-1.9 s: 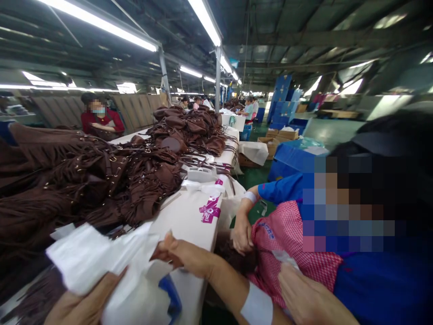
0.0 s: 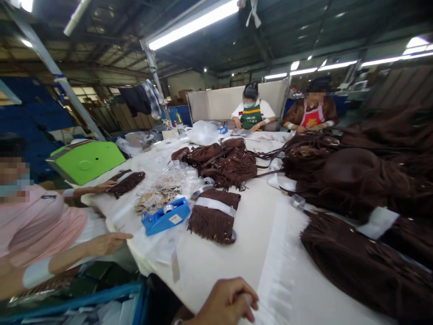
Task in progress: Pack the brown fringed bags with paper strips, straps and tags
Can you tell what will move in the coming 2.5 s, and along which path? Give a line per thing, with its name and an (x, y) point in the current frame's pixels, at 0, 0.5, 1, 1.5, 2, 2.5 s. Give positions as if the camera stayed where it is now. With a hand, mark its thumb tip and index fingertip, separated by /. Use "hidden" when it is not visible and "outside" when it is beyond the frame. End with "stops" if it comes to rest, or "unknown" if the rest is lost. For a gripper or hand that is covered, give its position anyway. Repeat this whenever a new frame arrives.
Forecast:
brown fringed bag with wrapped strap ends: (355, 266) (292, 233) (251, 211) stops
blue tape dispenser with label: (166, 217) (166, 217) (167, 215) (169, 209) (147, 211) (127, 220)
thin white wrapping sheets: (161, 247) (161, 247) (161, 247) (161, 247) (161, 247) (165, 230)
left hand: (251, 301)/(256, 304) (133, 239)/(130, 234) unknown

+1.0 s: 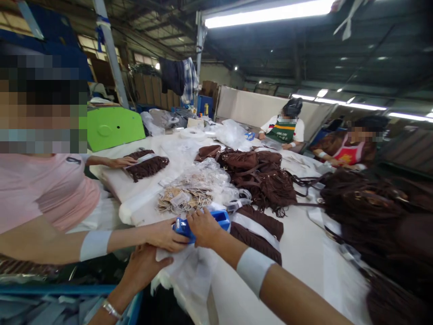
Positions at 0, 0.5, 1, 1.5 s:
blue tape dispenser with label: (202, 226) (203, 218) (182, 214) (156, 219)
thin white wrapping sheets: (193, 274) (193, 274) (193, 274) (197, 244)
right hand: (193, 246)/(188, 218) (192, 234)/(190, 213) (204, 206)/(201, 192) (206, 267)/(210, 253)

